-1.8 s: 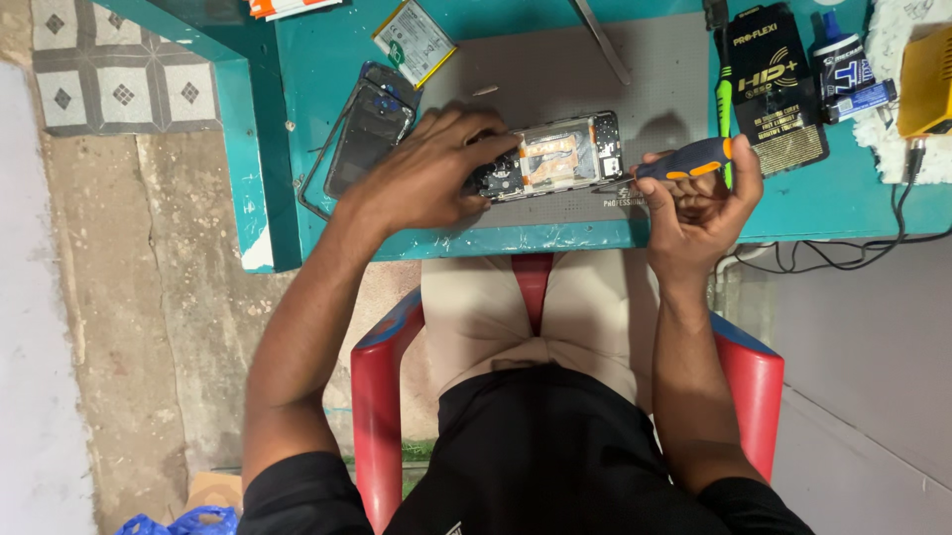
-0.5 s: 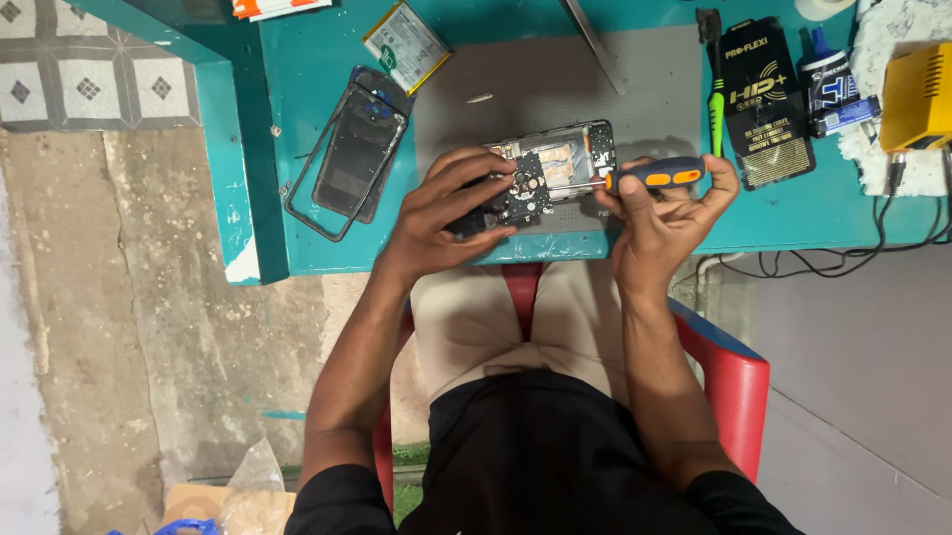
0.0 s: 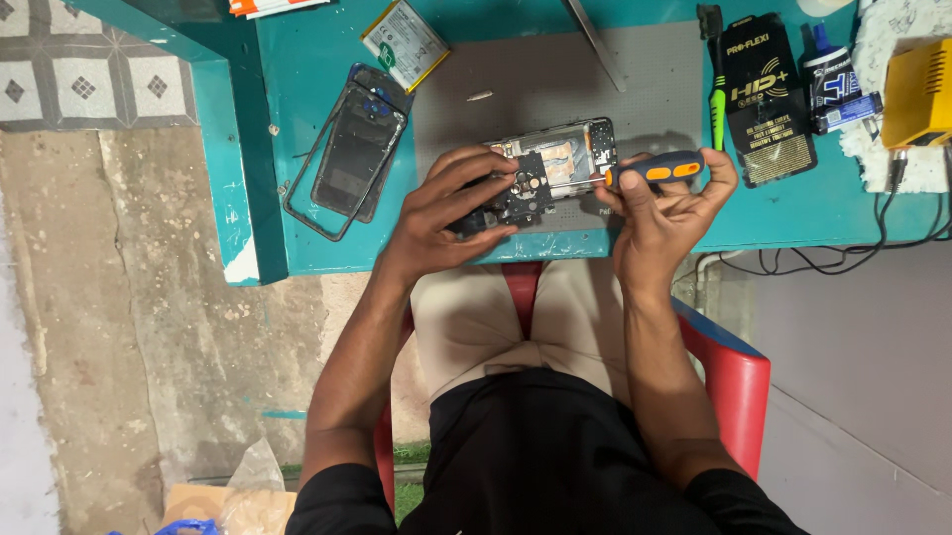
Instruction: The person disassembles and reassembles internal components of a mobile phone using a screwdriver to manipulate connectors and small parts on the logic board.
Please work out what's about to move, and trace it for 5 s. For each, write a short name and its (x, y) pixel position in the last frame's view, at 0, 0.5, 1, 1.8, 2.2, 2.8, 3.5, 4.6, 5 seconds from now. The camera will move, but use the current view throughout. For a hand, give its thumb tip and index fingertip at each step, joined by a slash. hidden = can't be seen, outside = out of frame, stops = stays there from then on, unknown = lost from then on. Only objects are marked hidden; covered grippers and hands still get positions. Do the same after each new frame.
dark blue and orange screwdriver: (644, 171) (670, 157) (667, 114) (662, 129) stops
black logic board cover plate: (515, 196) (514, 196) (521, 195) (529, 199) (528, 201) (529, 202) (533, 186) (529, 183) (489, 169)
left hand: (512, 235)/(511, 181) (513, 236)/(509, 182) (512, 236)/(508, 180) (517, 238)/(514, 182) (520, 240)/(520, 186) (520, 240)/(522, 186) (522, 229)/(523, 176) (520, 222)/(519, 169) (482, 208)/(473, 151)
right hand: (629, 173)/(699, 145) (644, 159)/(724, 123) (644, 135)/(683, 90) (569, 201)/(559, 193) (566, 202)/(558, 194) (567, 200)/(556, 196) (566, 194)/(560, 184) (572, 196)/(575, 168) (590, 187)/(593, 167)

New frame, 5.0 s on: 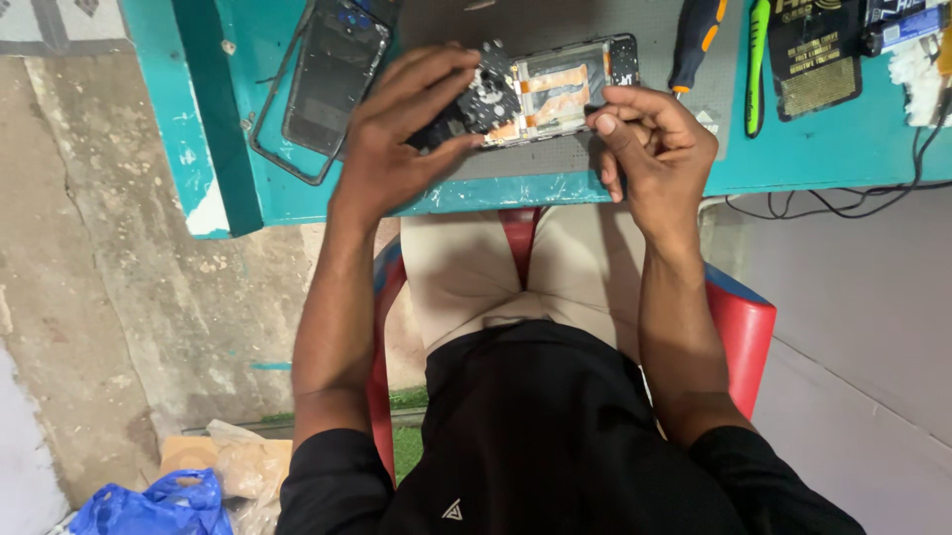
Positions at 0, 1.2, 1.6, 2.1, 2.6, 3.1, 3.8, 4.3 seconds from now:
dark blue and orange screwdriver: (695, 45) (695, 45) (695, 45) (696, 39) (716, 24) outside outside outside
black logic board cover plate: (485, 98) (495, 109) (499, 107) stops
left hand: (480, 146)/(472, 73) (487, 160)/(489, 87) (485, 160)/(489, 88) (498, 162)/(505, 114) (505, 164)/(495, 125) (505, 166)/(493, 123) (498, 164)/(489, 115) (498, 162)/(489, 112)
right hand: (605, 120)/(609, 95) (607, 124)/(610, 99) (620, 122)/(620, 102) (690, 74)/(754, 24) (704, 62)/outside (591, 0)/outside (548, 33)/outside (544, 34)/outside

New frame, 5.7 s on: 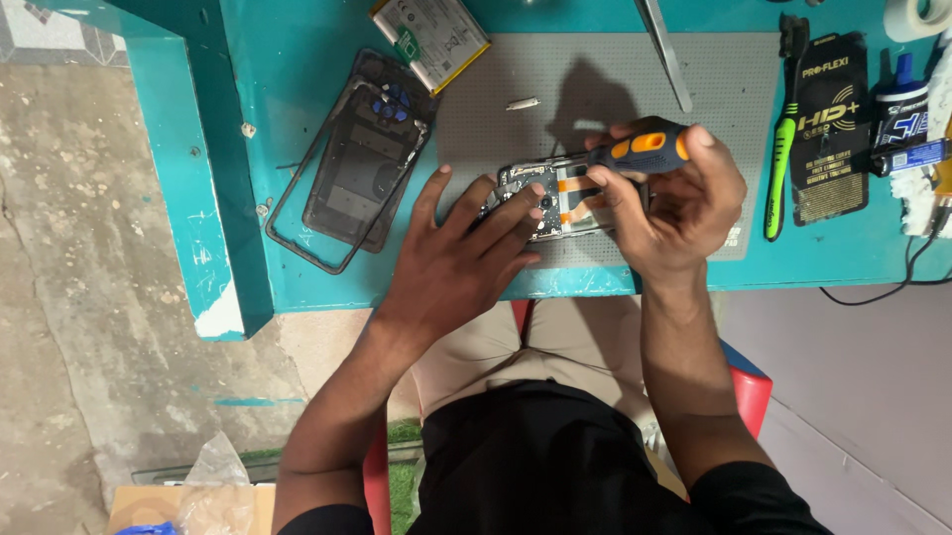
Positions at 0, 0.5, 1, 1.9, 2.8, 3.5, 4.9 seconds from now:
dark blue and orange screwdriver: (631, 153) (626, 158) (631, 156) (632, 155) (627, 158) (614, 167) hidden
right hand: (598, 167)/(692, 134) (593, 176)/(684, 142) (597, 170)/(687, 141) (599, 171)/(690, 143) (596, 173)/(687, 144) (570, 183)/(657, 164) (595, 165)/(600, 168)

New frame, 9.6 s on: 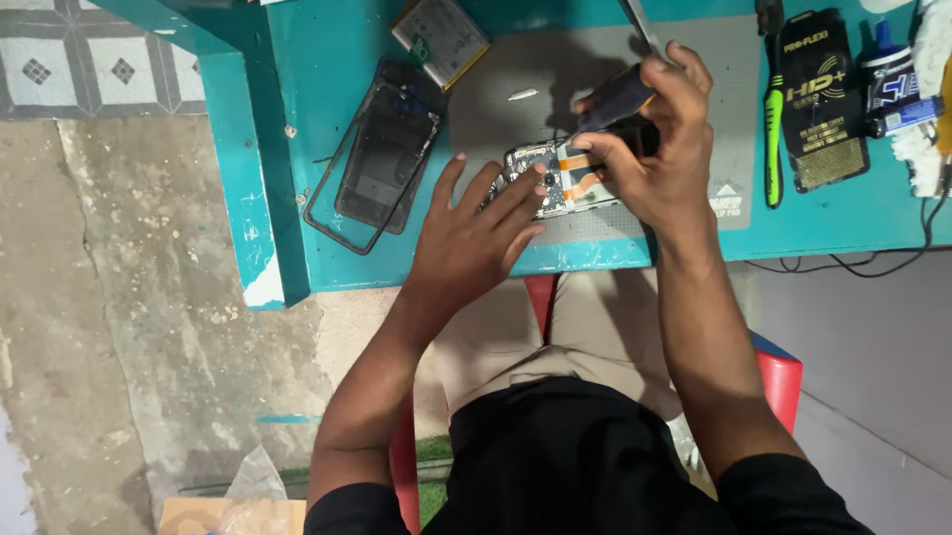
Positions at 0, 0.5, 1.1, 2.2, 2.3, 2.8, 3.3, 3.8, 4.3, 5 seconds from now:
dark blue and orange screwdriver: (607, 107) (653, 100) (560, 85) (571, 137) (568, 136) (567, 148) (566, 146) (575, 157) (574, 164) (592, 155)
right hand: (576, 138)/(643, 72) (614, 121)/(714, 77) (534, 102)/(547, 75) (559, 151)/(551, 139) (558, 148)/(546, 134) (565, 159)/(548, 142) (558, 156)/(545, 142) (571, 169)/(547, 149) (576, 172)/(543, 152) (599, 166)/(559, 142)

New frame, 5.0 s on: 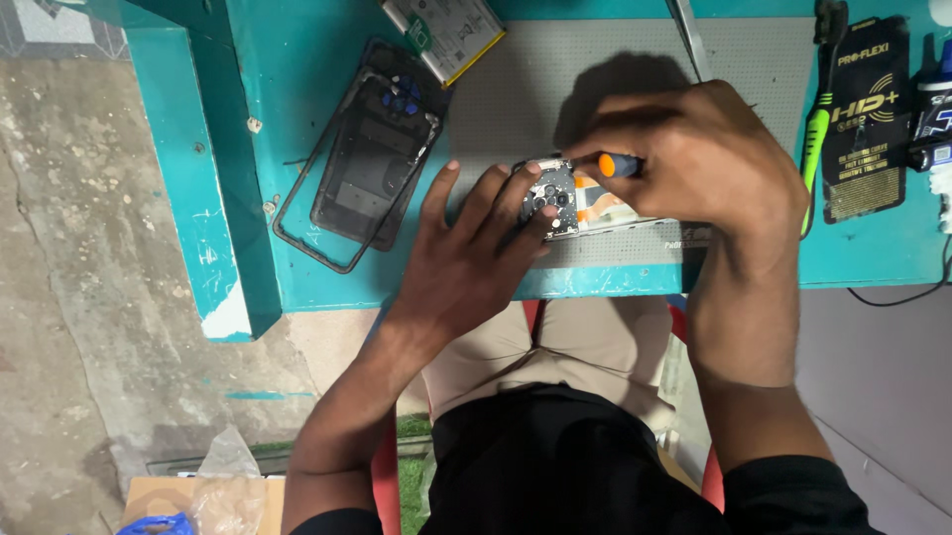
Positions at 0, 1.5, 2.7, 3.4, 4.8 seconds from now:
dark blue and orange screwdriver: (614, 165) (591, 165) (587, 160) (581, 169) (593, 162)
left hand: (548, 250)/(547, 212) (545, 258)/(543, 213) (536, 241)/(527, 201) stops
right hand: (620, 177)/(577, 146) (578, 180)/(559, 150) (573, 176)/(555, 149) (567, 184)/(545, 154) (588, 172)/(540, 122)

